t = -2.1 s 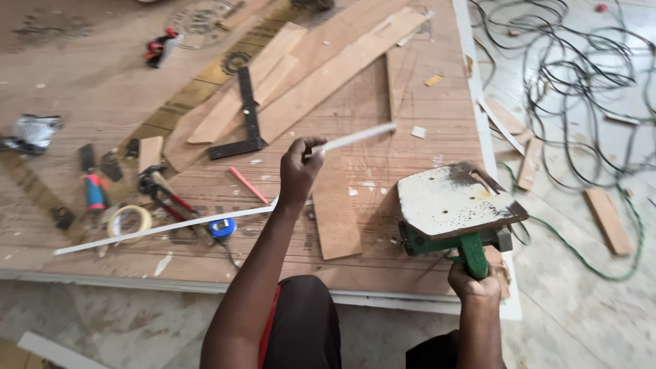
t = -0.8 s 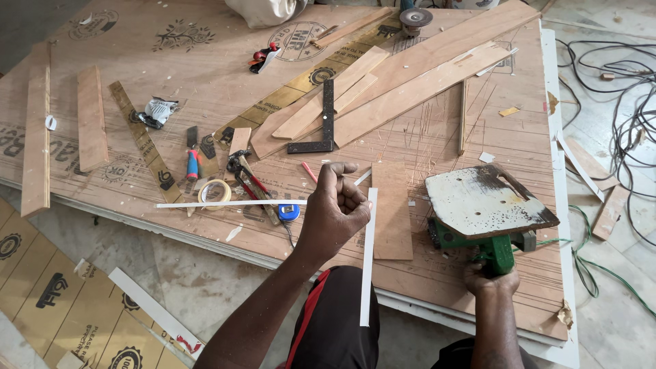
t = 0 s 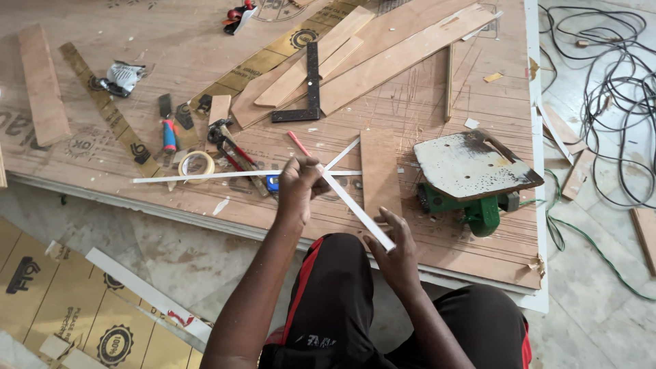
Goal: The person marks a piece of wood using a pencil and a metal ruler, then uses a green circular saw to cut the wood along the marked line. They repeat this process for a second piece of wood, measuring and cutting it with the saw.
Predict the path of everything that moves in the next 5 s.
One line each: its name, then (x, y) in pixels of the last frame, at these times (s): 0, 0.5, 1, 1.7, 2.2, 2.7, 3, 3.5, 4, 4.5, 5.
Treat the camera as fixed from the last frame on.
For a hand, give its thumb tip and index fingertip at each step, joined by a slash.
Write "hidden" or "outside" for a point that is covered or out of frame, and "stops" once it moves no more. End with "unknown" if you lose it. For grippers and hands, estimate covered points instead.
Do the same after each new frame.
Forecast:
green circular saw: (475, 179) (475, 179) (475, 179) (475, 179) (475, 179) (475, 179) (475, 179) (475, 179) (475, 179) (465, 171) (490, 191)
white and gold laminate strip: (356, 208) (359, 221) (383, 213) (415, 209) (470, 215) (452, 213) (405, 218) (402, 208) (364, 192) (340, 185) (342, 182)
short rectangular plywood piece: (380, 176) (380, 176) (380, 176) (380, 176) (377, 161) (333, 146) (322, 148) (313, 157) stops
left hand: (318, 168)/(317, 162) (324, 195)/(326, 193) (324, 218)/(325, 222) (320, 206)/(330, 208) (404, 203)/(400, 188) (350, 187)/(348, 170) (320, 191)/(328, 175) (394, 219)/(397, 200) (363, 194)/(370, 187) (378, 181)/(384, 183) (381, 180)/(384, 179)
right hand: (372, 238)/(384, 215) (380, 235)/(378, 224) (422, 207)/(419, 207) (450, 211)/(448, 210) (512, 229)/(510, 228) (493, 228)/(489, 225) (437, 221)/(433, 221) (413, 209)/(410, 212) (515, 231)/(507, 232) (489, 208)/(481, 204) (533, 227)/(546, 220)

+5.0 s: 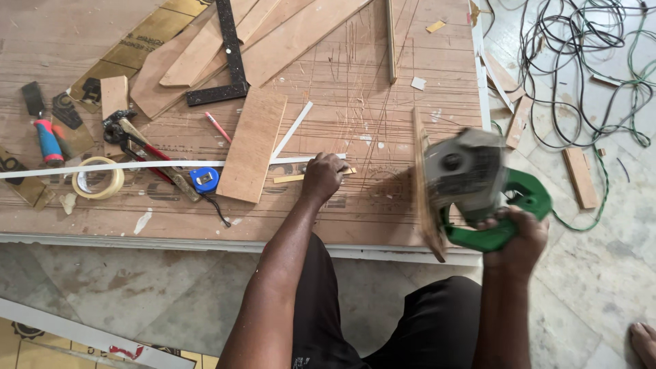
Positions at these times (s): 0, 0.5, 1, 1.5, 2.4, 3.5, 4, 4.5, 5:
green circular saw: (472, 187) (407, 196) (393, 189) (388, 186) (386, 175) (376, 171) (376, 170) stops
right hand: (511, 217)/(521, 208) (415, 218)/(427, 206) (408, 218)/(410, 204) (406, 216)/(406, 199) (399, 198)/(401, 188) (397, 188)/(398, 181) stops

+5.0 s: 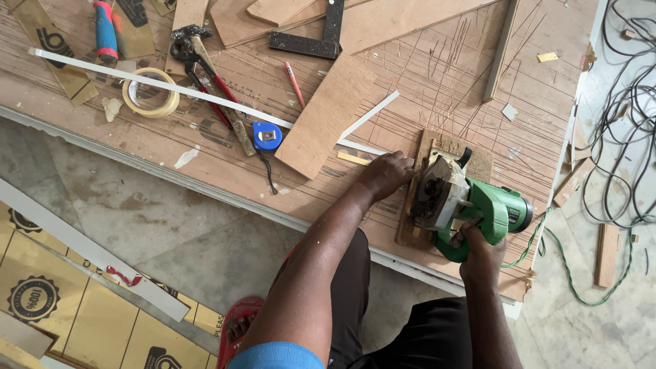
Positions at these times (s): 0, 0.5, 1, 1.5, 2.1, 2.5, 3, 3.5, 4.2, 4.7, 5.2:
green circular saw: (463, 198) (463, 197) (463, 194) (462, 194) (462, 187) (522, 192) (523, 216) (523, 216) (534, 223) (533, 222) (520, 256)
white and gold laminate strip: (360, 160) (360, 161) (360, 160) (358, 160) (357, 163) (359, 159) (397, 174) (381, 144) (367, 190) stops
short rectangular plywood piece: (325, 117) (325, 117) (325, 117) (325, 117) (325, 117) (325, 117) (325, 117) (325, 117) (338, 131) outside outside
left hand: (411, 173)/(411, 177) (413, 171)/(417, 174) (410, 171)/(418, 175) (406, 169)/(423, 173) (400, 174)/(411, 176) (397, 171)/(401, 171) (393, 170)/(398, 170) (389, 159)/(389, 150) (333, 190)/(310, 141) outside outside
right hand: (466, 227)/(473, 221) (467, 225)/(472, 219) (466, 223)/(473, 217) (467, 221)/(473, 214) (468, 212)/(472, 205) (566, 230)/(559, 225) (542, 273)/(535, 271) (553, 259)/(545, 256) (564, 258)/(558, 255) (564, 251)/(556, 250) (569, 257)/(564, 258)

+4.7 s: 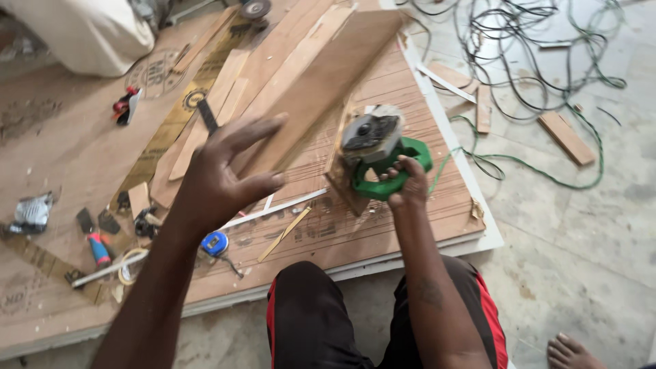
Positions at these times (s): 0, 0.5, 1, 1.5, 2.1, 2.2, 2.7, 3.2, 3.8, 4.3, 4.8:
green circular saw: (371, 156) (374, 182) (379, 183) (372, 162) (373, 181) (397, 175) (384, 153) (380, 155) (375, 151) (377, 150) (379, 154)
short rectangular plywood piece: (323, 92) (456, 166) (459, 163) (449, 92) (467, 110) (446, 113) (271, 205) (294, 203) (294, 203) (294, 203) (304, 197)
left hand: (281, 186)/(276, 122) (468, 165)/(449, 157) (476, 159)/(463, 151) (465, 115)/(452, 106) (436, 156)/(435, 110) (404, 183)/(401, 118) (283, 243)/(264, 222) (386, 175)/(377, 169) (411, 196)/(411, 190) (411, 185)/(409, 178) (409, 194)/(411, 185)
right hand: (405, 156)/(404, 159) (402, 158)/(402, 161) (395, 158)/(395, 159) (391, 163)/(391, 162) (399, 155)/(395, 159) (404, 155)/(402, 159) (418, 168)/(415, 171) (413, 178)/(399, 169) (406, 178)/(390, 173) (370, 210)/(376, 200) (269, 249)/(283, 223)

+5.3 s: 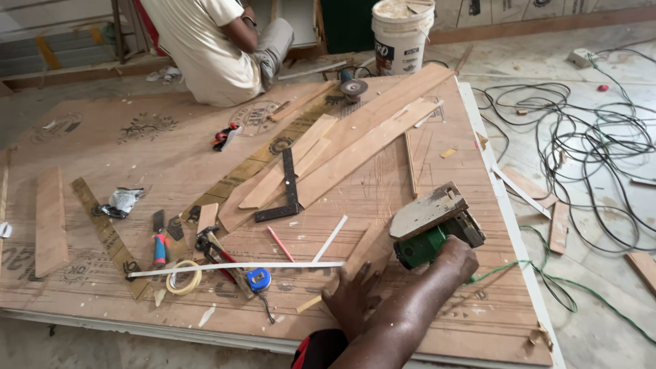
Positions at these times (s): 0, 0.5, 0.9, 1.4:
green circular saw: (435, 228) (434, 232) (418, 204) (407, 195)
short rectangular plywood piece: (369, 251) (376, 271) (456, 349) (508, 279)
left hand: (464, 275)/(454, 270) (461, 262)/(458, 255) (433, 228)/(434, 225) (421, 210)/(425, 204)
right hand: (321, 298)/(348, 276) (347, 306)/(366, 280) outside (498, 318)/(513, 280)

